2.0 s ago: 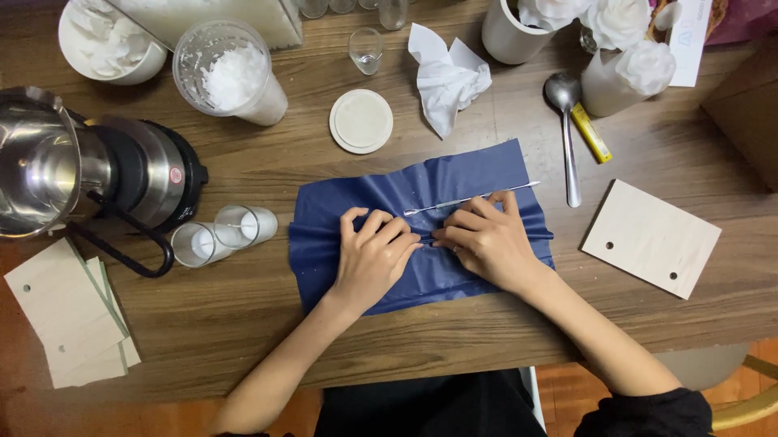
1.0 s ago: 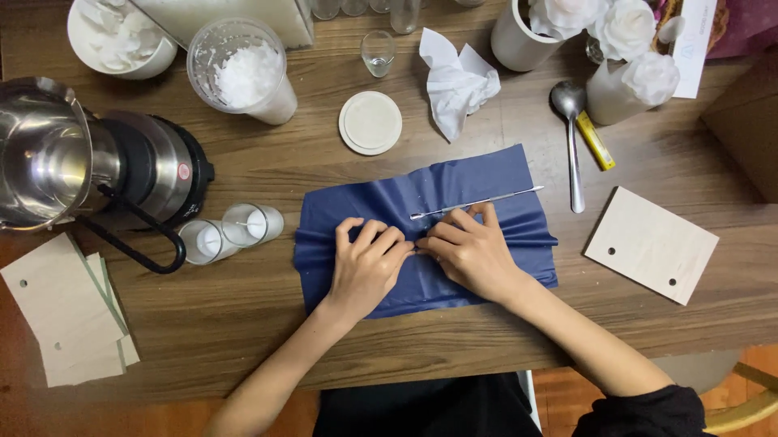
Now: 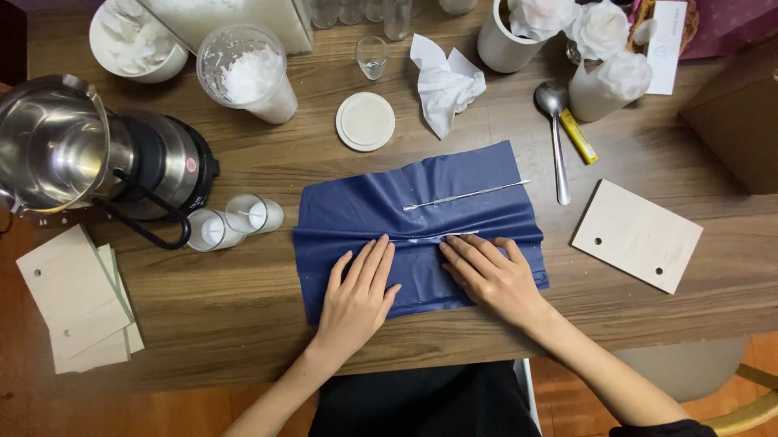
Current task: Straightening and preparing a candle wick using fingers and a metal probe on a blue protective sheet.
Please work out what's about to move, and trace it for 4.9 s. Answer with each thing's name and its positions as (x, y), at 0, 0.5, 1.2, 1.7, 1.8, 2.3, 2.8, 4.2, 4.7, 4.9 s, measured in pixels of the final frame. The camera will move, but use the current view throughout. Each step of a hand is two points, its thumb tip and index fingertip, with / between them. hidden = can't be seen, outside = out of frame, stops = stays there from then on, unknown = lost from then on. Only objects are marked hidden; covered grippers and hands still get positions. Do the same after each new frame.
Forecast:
left hand: (400, 282)/(395, 247) (437, 314)/(431, 267) (437, 312)/(429, 269) (440, 314)/(428, 269) (440, 315)/(428, 269) (441, 314)/(429, 271) (417, 281)/(420, 265) (436, 306)/(442, 272) (416, 282)/(420, 247) (415, 284)/(419, 247)
right hand: (446, 259)/(440, 248) (427, 242)/(432, 232) (408, 238)/(427, 235) (405, 236)/(422, 238) (406, 234)/(422, 237) (409, 240)/(411, 236) (442, 240)/(455, 233) (420, 234)/(433, 231) (432, 234)/(437, 230) (433, 236)/(437, 231)

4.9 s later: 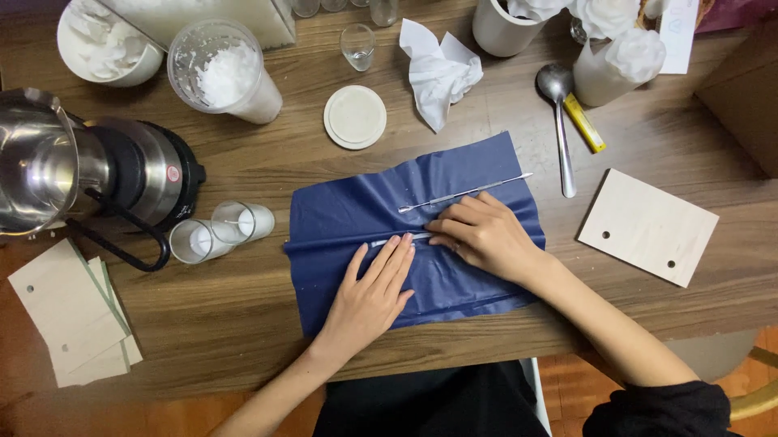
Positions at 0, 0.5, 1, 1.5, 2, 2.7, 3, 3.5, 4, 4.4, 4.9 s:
white candle wick: (418, 235) (420, 236) (420, 237) (420, 236) (421, 237) (437, 233) (441, 233) (442, 233) (439, 235) (435, 233) (441, 229)
left hand: (413, 288)/(416, 249) (412, 291)/(417, 249) (413, 291)/(417, 249) (414, 292)/(419, 250) (413, 291)/(420, 250) (423, 278)/(442, 245) (432, 276)/(441, 241) (427, 249)/(437, 231) (434, 235)/(432, 232) (431, 229)/(431, 229) (429, 230)/(436, 230)
right hand: (429, 238)/(434, 232) (435, 241)/(444, 229) (440, 232)/(450, 235) (442, 240)/(450, 231) (445, 238)/(455, 227) (450, 239)/(456, 229) (453, 234)/(460, 232) (450, 227)/(460, 230) (451, 236)/(450, 227) (458, 245)/(461, 244) (456, 258)/(442, 245)

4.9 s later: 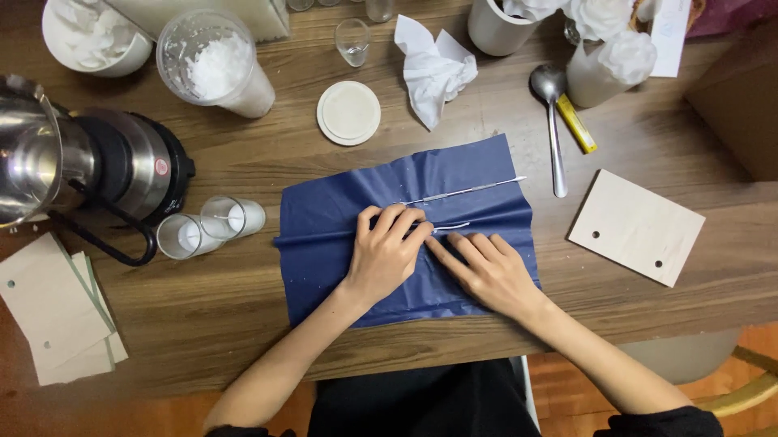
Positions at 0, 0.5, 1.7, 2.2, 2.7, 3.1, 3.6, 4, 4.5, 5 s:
thin metal probe: (461, 192) (461, 192) (542, 221) (490, 320) (461, 303) (460, 303) (468, 299) (469, 300) stops
right hand: (448, 257)/(435, 244) (453, 262)/(440, 243) (533, 220)/(527, 201) (468, 310)/(470, 305) (463, 302)/(447, 290) (469, 309)/(445, 294) (478, 307)/(454, 290) (479, 308)/(455, 291) (483, 309)/(458, 293) (485, 307)/(460, 290)

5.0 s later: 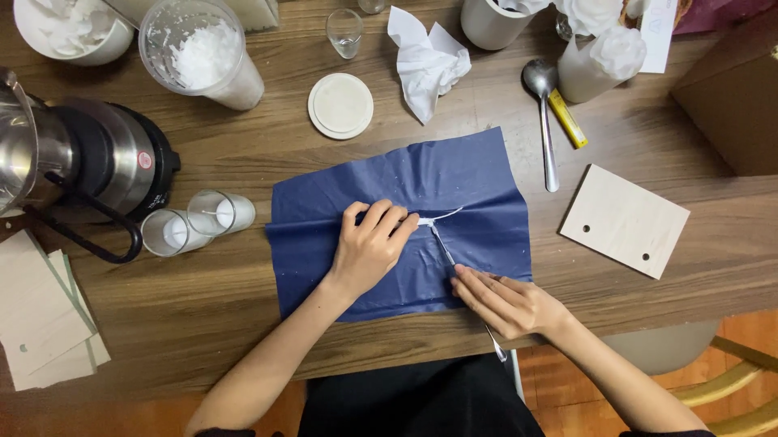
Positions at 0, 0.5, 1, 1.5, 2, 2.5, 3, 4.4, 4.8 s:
white candle wick: (422, 221) (420, 221) (418, 227) (399, 235) (400, 227) (404, 222) (410, 235) (409, 220) (409, 221)
thin metal probe: (468, 293) (502, 292) (483, 211) stops
left hand: (412, 219)/(415, 219) (411, 221)/(410, 223) (413, 229)/(413, 226) (375, 289)/(361, 237) (409, 307)/(389, 240) (419, 313)/(384, 224) (420, 332)/(388, 244) (424, 295)/(389, 219) (425, 299)/(392, 222)
right hand: (480, 301)/(455, 285) (497, 287)/(480, 279) (492, 214)/(464, 204) (454, 252)/(427, 238) (390, 280)/(384, 234) (389, 302)/(385, 219) (392, 321)/(388, 239) (399, 281)/(411, 203) (400, 286)/(411, 205)

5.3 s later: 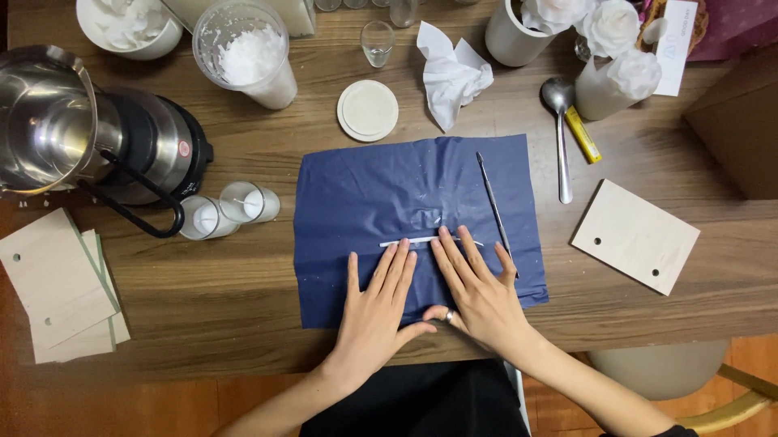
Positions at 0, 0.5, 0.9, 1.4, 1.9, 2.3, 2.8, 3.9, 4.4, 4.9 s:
white candle wick: (429, 239) (428, 218) (428, 225) (433, 244) (426, 214) (430, 230) (433, 236) (429, 240) (431, 253) (431, 239)
left hand: (439, 328)/(413, 251) (441, 300)/(413, 218) (441, 315)/(417, 229) (444, 344)/(421, 261) (443, 295)/(413, 214) (435, 326)/(419, 244) (431, 331)/(416, 262) (399, 308)/(367, 246) (416, 309)/(398, 251) (426, 302)/(405, 238)
right hand: (418, 317)/(434, 241) (410, 284)/(416, 204) (415, 301)/(419, 219) (415, 327)/(424, 253) (418, 270)/(419, 191) (427, 312)/(424, 228) (420, 310)/(424, 235) (398, 316)/(407, 240) (417, 321)/(434, 250) (421, 300)/(428, 229)

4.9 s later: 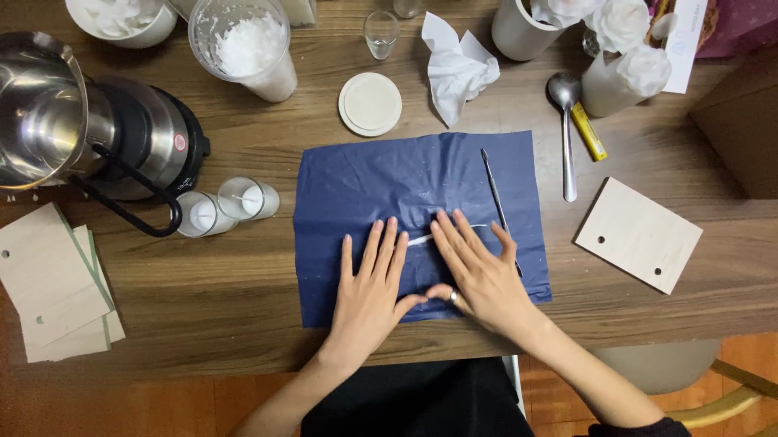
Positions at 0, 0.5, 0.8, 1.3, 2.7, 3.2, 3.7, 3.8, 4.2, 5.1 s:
white candle wick: (433, 237) (437, 241) (433, 231) (427, 241) (435, 236) (432, 238) (431, 239) (430, 238) (431, 238) (393, 252)
left hand: (427, 300)/(407, 236) (432, 321)/(409, 249) (434, 317)/(393, 231) (419, 259)/(413, 243) (423, 245)/(424, 233) (420, 234)/(420, 237) (421, 232)/(421, 234) (416, 238)/(421, 236) (411, 231)/(415, 231) (342, 260)/(357, 276)
right hand: (422, 298)/(430, 226) (416, 314)/(421, 246) (405, 298)/(412, 226) (429, 251)/(432, 235) (439, 236)/(447, 235) (434, 238)/(442, 237) (432, 237)/(440, 236) (434, 237)/(439, 236) (432, 237)/(437, 233) (417, 240)/(420, 243)

